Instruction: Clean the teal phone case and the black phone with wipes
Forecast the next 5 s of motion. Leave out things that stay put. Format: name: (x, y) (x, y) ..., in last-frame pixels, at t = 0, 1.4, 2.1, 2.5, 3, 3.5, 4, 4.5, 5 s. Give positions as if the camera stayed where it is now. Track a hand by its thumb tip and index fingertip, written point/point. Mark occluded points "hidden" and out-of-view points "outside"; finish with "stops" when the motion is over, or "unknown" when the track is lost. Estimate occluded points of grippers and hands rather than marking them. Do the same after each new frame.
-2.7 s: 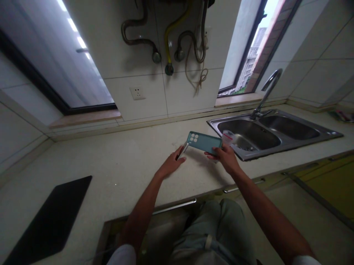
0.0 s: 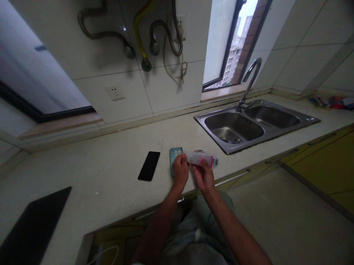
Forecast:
clear plastic bottle with pink label: (201, 159) (222, 154) (220, 157) (219, 158) (217, 155) (216, 157) (217, 158) (212, 155) (203, 156)
small grey-white wipe: hidden (193, 153) (185, 153) (180, 152) (180, 157) (189, 160) (181, 156) (186, 157) (187, 158)
left hand: (185, 153)/(187, 157) (190, 150)/(193, 143) (183, 150)/(185, 142) (179, 149)/(179, 145) (171, 143)/(173, 146) (194, 167)/(189, 163) (181, 149)/(178, 150) (181, 152)/(184, 147) (182, 151)/(186, 147)
right hand: (204, 158)/(201, 154) (233, 153)/(229, 151) (231, 154)/(226, 153) (229, 153)/(224, 153) (225, 150)/(221, 149) (223, 153)/(220, 152) (226, 155)/(223, 154) (202, 153)/(206, 147) (193, 157)/(197, 149)

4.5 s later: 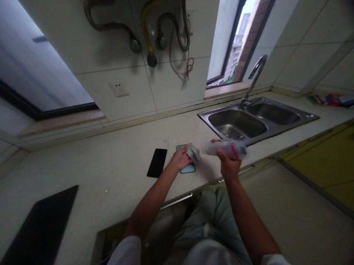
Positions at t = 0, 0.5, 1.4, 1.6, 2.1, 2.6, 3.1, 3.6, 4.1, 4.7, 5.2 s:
teal phone case: (186, 160) (186, 160) (186, 160) (186, 160) (186, 160) (186, 160) (186, 160) (186, 160) (186, 159) (184, 155) (184, 152)
clear plastic bottle with pink label: (226, 150) (216, 152) (221, 151) (216, 151) (214, 149) (222, 139) (218, 140) stops
small grey-white wipe: (194, 153) (195, 155) (193, 159) (193, 159) (192, 158) (191, 156) (191, 157) (191, 158) (199, 156) (197, 158) (203, 147)
left hand: (188, 148)/(190, 144) (190, 148)/(194, 144) (191, 151)/(195, 149) (191, 151)/(194, 150) (192, 150)/(194, 149) (189, 147)/(192, 147) (191, 147)/(193, 148) (190, 148)/(193, 147) (181, 153)/(179, 149) (180, 146)/(185, 148) (175, 142)/(185, 140)
right hand: (216, 149)/(217, 143) (205, 153)/(208, 145) (221, 147)/(219, 147) (210, 148)/(212, 146) (207, 148)/(209, 150) (215, 139)/(220, 141) (219, 144)/(233, 134) (193, 156)/(197, 160) (201, 151)/(201, 150) (198, 154)/(198, 155) (204, 144)/(206, 146)

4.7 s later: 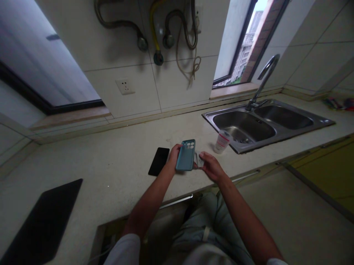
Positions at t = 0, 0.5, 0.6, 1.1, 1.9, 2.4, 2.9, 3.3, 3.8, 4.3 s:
small grey-white wipe: (199, 160) (206, 149) (208, 144) (183, 142) (192, 163) (184, 146) (184, 154) (189, 168) (190, 147) (183, 156)
left hand: (183, 146)/(187, 148) (177, 142)/(187, 140) (177, 141)/(189, 141) (179, 140)/(189, 142) stops
right hand: (201, 155)/(200, 157) (208, 146)/(209, 147) (209, 142)/(212, 142) (182, 151)/(176, 146) (196, 165)/(191, 165) (183, 146)/(180, 147) (185, 154)/(181, 156) (191, 172)/(189, 178) (193, 147)/(189, 147) (184, 157)/(181, 160)

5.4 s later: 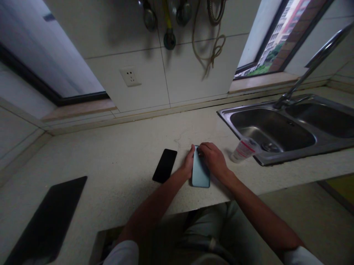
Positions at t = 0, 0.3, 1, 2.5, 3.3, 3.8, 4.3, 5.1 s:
small grey-white wipe: (200, 151) (192, 148) (198, 153) (203, 179) (195, 155) (206, 174) (219, 171) (196, 154)
left hand: (194, 145)/(204, 148) (191, 146)/(202, 146) (192, 144)/(205, 147) (186, 145)/(204, 149) (190, 144)/(203, 148) (186, 143)/(202, 149) unknown
right hand: (202, 152)/(196, 151) (193, 151)/(187, 148) (201, 157)/(198, 157) (206, 181)/(205, 181) (196, 159)/(192, 161) (210, 177)/(207, 178) (219, 166)/(218, 165) (202, 155)/(195, 152)

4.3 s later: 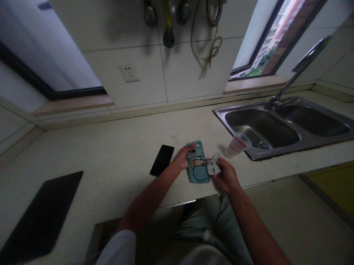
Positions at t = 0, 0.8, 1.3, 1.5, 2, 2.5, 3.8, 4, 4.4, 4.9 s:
small grey-white wipe: (213, 165) (193, 150) (191, 172) (202, 169) (199, 151) (192, 150) (195, 175) (206, 171) (201, 157) (191, 145)
right hand: (214, 160)/(213, 160) (198, 150)/(192, 147) (197, 177)/(189, 172) (201, 184)/(196, 173) (188, 162)/(195, 147) (183, 165)/(184, 150) (204, 186)/(195, 180) (210, 183)/(202, 177) (202, 160)/(201, 155) (191, 146)/(188, 147)

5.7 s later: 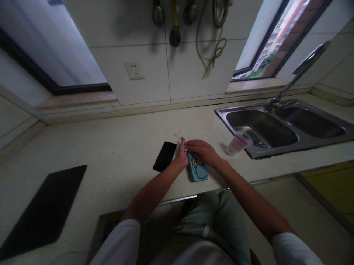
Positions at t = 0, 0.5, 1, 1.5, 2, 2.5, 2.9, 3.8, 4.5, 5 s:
teal phone case: (196, 162) (196, 157) (196, 158) (197, 158) (202, 162) (207, 152) (205, 143) (203, 148) stops
black phone: (165, 157) (165, 157) (165, 157) (165, 157) (165, 157) (165, 157) (167, 154) (171, 150) (179, 158) (178, 153)
small grey-white wipe: (189, 146) (197, 168) (205, 169) (210, 156) (218, 168) (224, 162) (210, 154) (204, 163) (184, 138) (176, 155)
left hand: (184, 136)/(195, 140) (189, 137)/(196, 138) (187, 139)/(195, 138) (187, 138)/(196, 137) (192, 140)/(199, 140) (185, 134)/(189, 135) (183, 152)/(173, 139) (174, 136)/(177, 139) (171, 139)/(183, 142) (167, 138)/(181, 138)
right hand: (190, 151)/(183, 150) (199, 183)/(193, 183) (212, 173)/(208, 172) (207, 155)/(207, 158) (213, 170)/(215, 170) (220, 162)/(222, 163) (212, 157)/(209, 156) (211, 156)/(207, 156) (187, 141)/(182, 138) (172, 178)/(169, 164)

